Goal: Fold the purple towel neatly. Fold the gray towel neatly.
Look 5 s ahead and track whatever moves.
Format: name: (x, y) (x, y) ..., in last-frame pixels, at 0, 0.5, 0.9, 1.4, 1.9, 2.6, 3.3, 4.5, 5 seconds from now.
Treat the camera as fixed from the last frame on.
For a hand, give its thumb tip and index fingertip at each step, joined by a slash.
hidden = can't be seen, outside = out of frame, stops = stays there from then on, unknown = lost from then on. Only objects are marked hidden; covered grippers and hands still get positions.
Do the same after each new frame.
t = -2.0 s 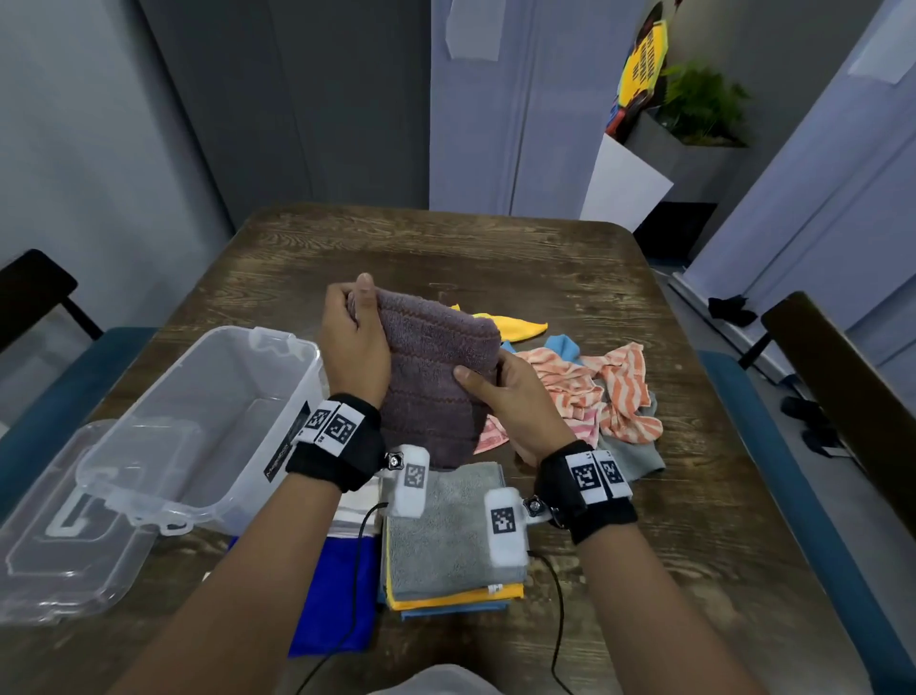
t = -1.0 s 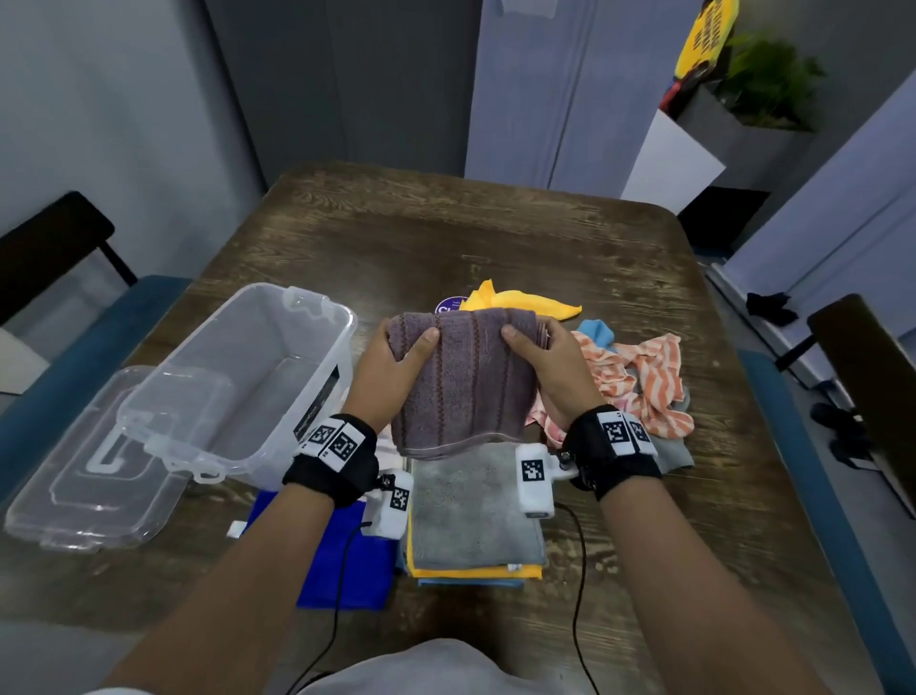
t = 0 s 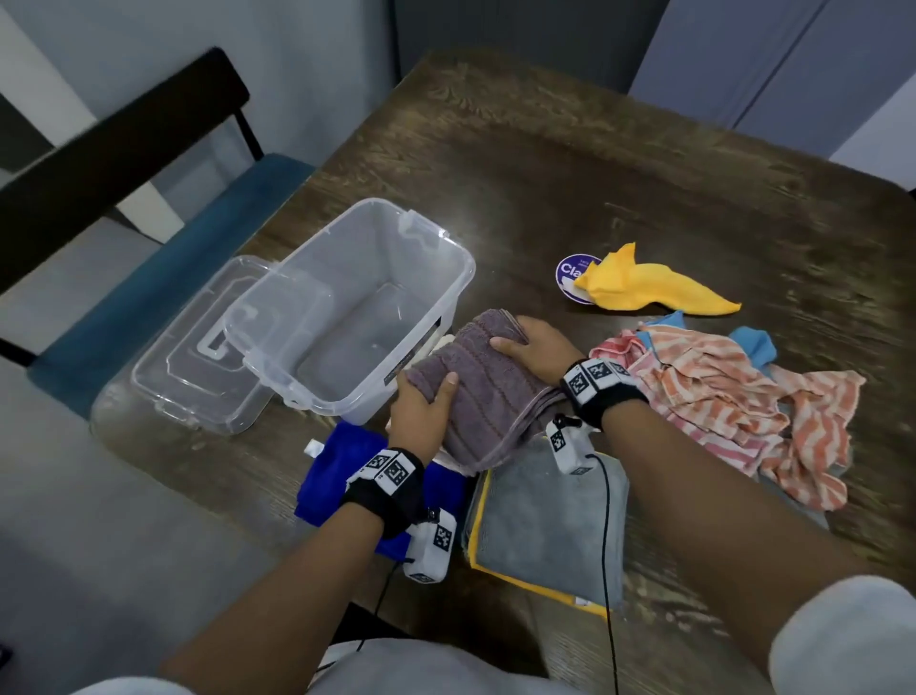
purple towel: (482, 390) (458, 384) (463, 383) (459, 382) (462, 385) (468, 417) stops
gray towel: (801, 506) (801, 506) (801, 506) (801, 506) (801, 506) (801, 506) (780, 514) (837, 447) (867, 373)
left hand: (461, 369)/(425, 369) (442, 403)/(403, 402) (450, 428)/(419, 377) (478, 443)/(436, 374) (480, 440)/(435, 374) (624, 490)/(611, 432) (635, 521)/(606, 452) (776, 469)/(760, 388) (784, 334)/(749, 335)
right hand: (489, 341)/(495, 339) (461, 365)/(463, 348) (478, 376)/(471, 330) (463, 394)/(464, 350) (464, 397)/(465, 352) (644, 455)/(638, 451) (707, 522)/(730, 503) outside outside

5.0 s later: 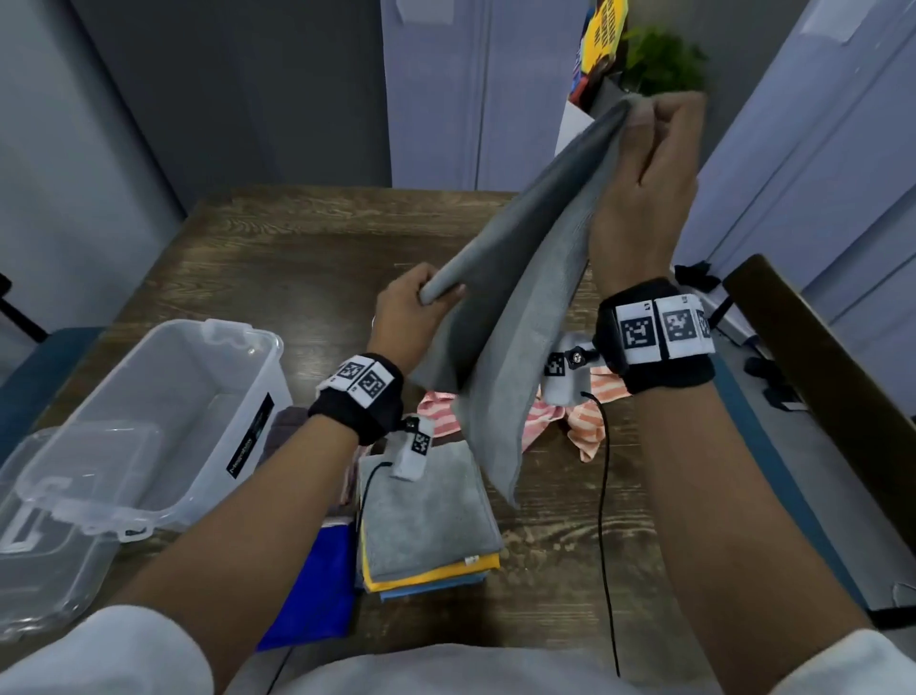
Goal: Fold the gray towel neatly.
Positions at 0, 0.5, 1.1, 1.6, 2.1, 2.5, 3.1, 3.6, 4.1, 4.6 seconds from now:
gray towel: (515, 294) (448, 339) (444, 344) (435, 362) (446, 384) (454, 411) (453, 411) (446, 323) (448, 306) (437, 336)
left hand: (459, 289)/(444, 298) (335, 312)/(320, 312) (315, 297)/(310, 285) (308, 282)/(313, 284) (425, 316)/(426, 326) (456, 348)/(457, 342) (453, 349)/(455, 340) (415, 236)/(420, 233) (345, 243)/(345, 238) (341, 240)/(342, 236)
right hand: (644, 111)/(627, 129) (525, 226)/(532, 237) (602, 234)/(588, 261) (575, 291)/(572, 316) (486, 323)/(482, 334) (470, 345)/(467, 345) (487, 336)/(471, 331) (496, 311)/(501, 304) (513, 250)/(507, 245) (507, 257)/(497, 256)

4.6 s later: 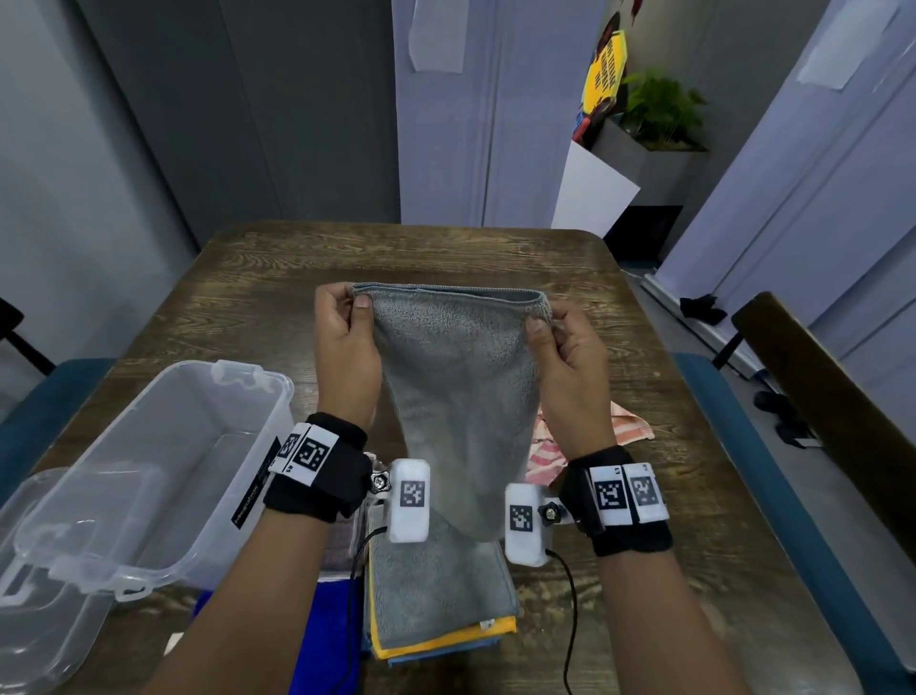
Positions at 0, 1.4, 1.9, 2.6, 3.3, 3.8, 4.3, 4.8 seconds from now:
gray towel: (458, 394) (408, 376) (439, 413) (473, 443) (448, 396) (454, 411) (431, 440) (457, 468)
left hand: (362, 296)/(363, 292) (389, 208)/(366, 240) (415, 359)/(407, 372) (475, 457)/(476, 423) (406, 347)/(422, 343) (377, 350)/(384, 354) (367, 397)/(369, 395) (440, 418)/(441, 389)
right hand: (531, 317)/(521, 316) (471, 470)/(462, 470) (465, 455)/(468, 464) (492, 428)/(470, 428) (485, 418)/(487, 397) (515, 363)/(522, 339) (465, 386)/(451, 381) (444, 443)/(444, 443)

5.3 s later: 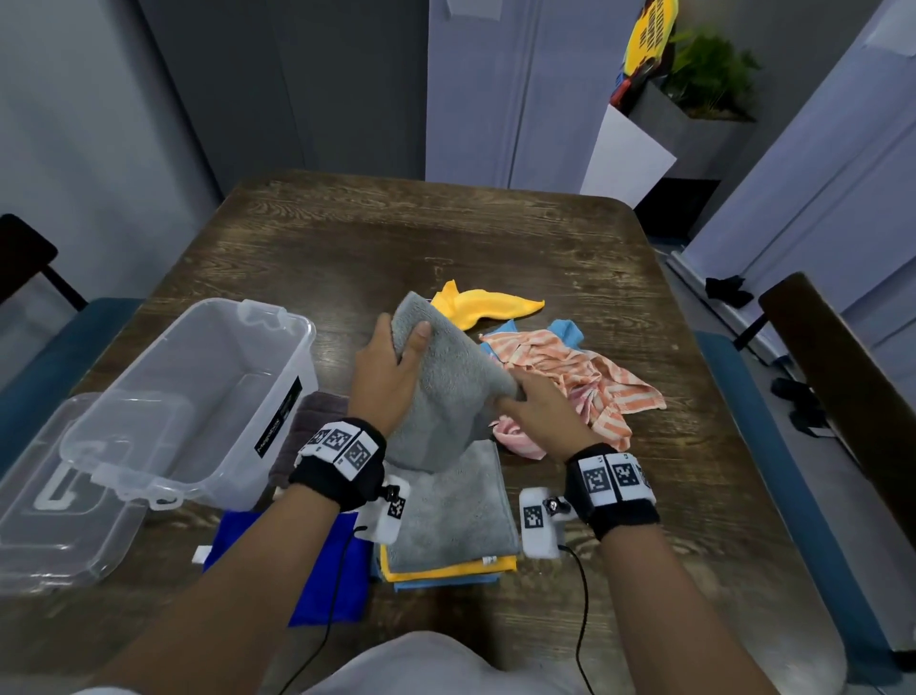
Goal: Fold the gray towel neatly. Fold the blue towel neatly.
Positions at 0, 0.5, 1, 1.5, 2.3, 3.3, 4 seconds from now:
gray towel: (444, 387) (459, 426) (448, 492) (446, 498) (446, 503) (454, 506) (454, 506)
left hand: (426, 323)/(414, 336) (421, 380)/(411, 393) (407, 444)/(389, 454) (404, 463)/(388, 460) (444, 487)/(426, 452) (470, 462)/(453, 432) (486, 399)/(481, 376)
right hand: (496, 402)/(493, 403) (518, 383)/(515, 369) (487, 442)/(495, 440) (486, 478)/(499, 445) (462, 475)/(464, 447) (490, 434)/(478, 440) (562, 342)/(560, 329)

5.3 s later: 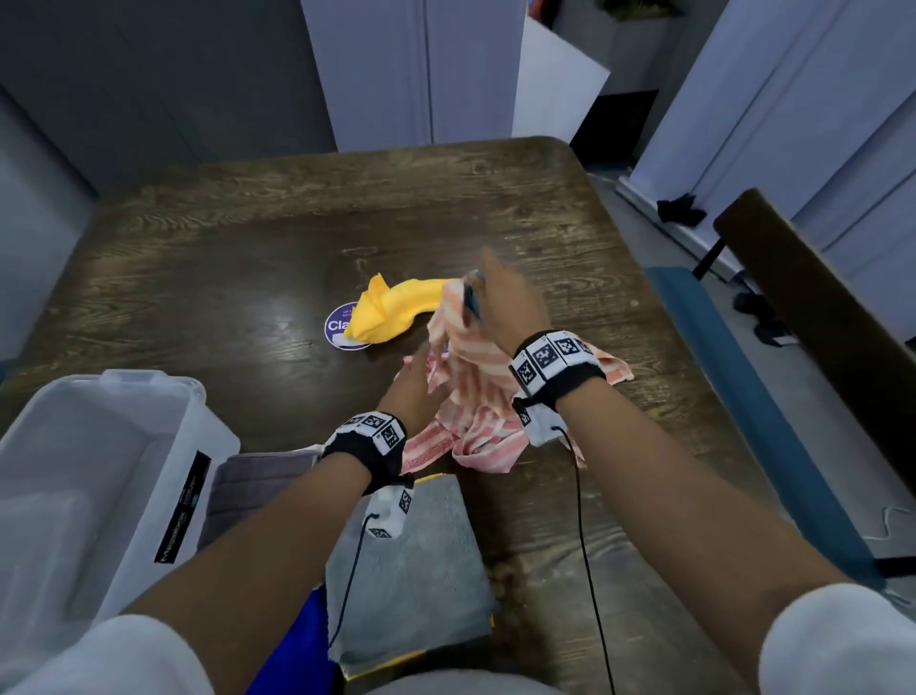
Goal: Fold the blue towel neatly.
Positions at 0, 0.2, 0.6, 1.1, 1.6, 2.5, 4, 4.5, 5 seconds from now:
light blue towel: (471, 299) (489, 365) (470, 332) (460, 350) (387, 462) (319, 388) (412, 513) (375, 437) (371, 397)
orange and white striped cloth: (467, 351) (443, 364) (416, 482) hidden hidden hidden hidden hidden hidden
left hand: (452, 384)/(438, 344) (446, 340)/(440, 341) (426, 383)/(391, 331) (391, 305)/(393, 239) (382, 280)/(362, 290) (184, 100)/(215, 138) (431, 456)/(433, 430) (358, 339)/(380, 340) (235, 266)/(251, 258)
right hand: (476, 278)/(483, 274) (457, 245)/(472, 255) (505, 149)/(516, 177) (475, 213)/(495, 207) (395, 332)/(392, 289) (391, 378)/(404, 390) (443, 431)/(424, 428) (448, 400)/(448, 397) (479, 269)/(446, 262)

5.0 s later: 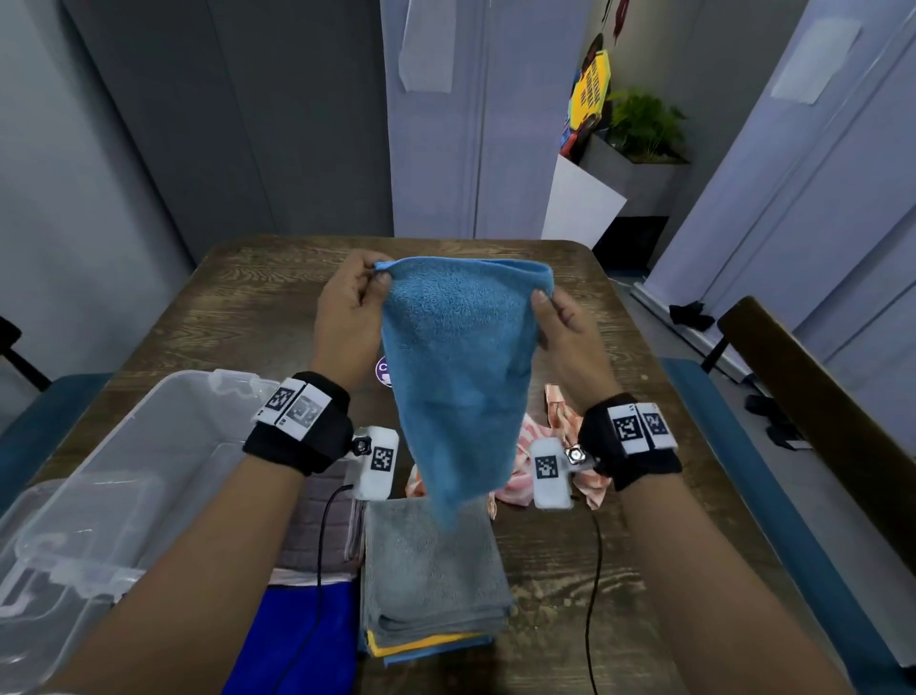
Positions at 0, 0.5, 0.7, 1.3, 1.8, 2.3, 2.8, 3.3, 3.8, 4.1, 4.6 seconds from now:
light blue towel: (458, 365) (455, 336) (449, 357) (448, 356) (447, 404) (461, 415) (451, 381) (395, 343) (403, 416) (418, 430) (447, 473)
left hand: (384, 277)/(395, 274) (381, 259)/(392, 269) (360, 267)/(373, 282) (355, 279)/(367, 301) (411, 292)/(403, 284) (479, 309)/(487, 307) (463, 247)/(463, 270) (370, 164)/(356, 215) (366, 296)/(349, 325) (409, 363)/(405, 372) (457, 440)/(468, 424)
right hand: (533, 296)/(511, 291) (525, 281)/(513, 270) (518, 293)/(510, 285) (519, 294)/(500, 297) (487, 306)/(467, 315) (502, 294)/(466, 306) (451, 369)/(450, 354) (452, 446)/(454, 458) (468, 463)/(459, 468) (459, 452)/(450, 441) (479, 430)/(456, 429)

